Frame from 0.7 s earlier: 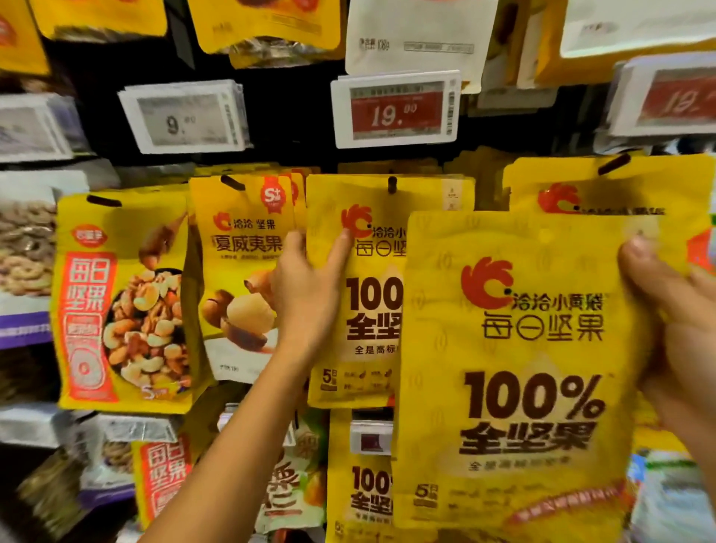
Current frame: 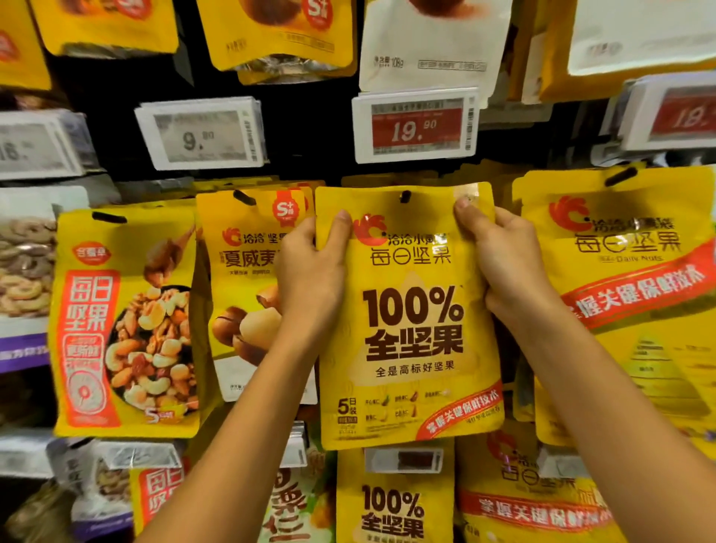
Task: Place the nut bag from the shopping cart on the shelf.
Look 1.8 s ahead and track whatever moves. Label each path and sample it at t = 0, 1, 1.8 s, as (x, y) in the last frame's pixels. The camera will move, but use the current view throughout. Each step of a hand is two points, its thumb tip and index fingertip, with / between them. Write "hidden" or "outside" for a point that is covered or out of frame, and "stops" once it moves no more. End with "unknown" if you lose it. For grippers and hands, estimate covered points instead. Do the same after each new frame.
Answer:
yellow 100% whole nuts bag: (408, 317) (415, 305) (288, 308)
left hand: (340, 207)/(351, 230) (357, 381)/(346, 326) (128, 339)/(115, 294)
right hand: (463, 193)/(450, 205) (381, 360)/(369, 323) (139, 349)/(158, 297)

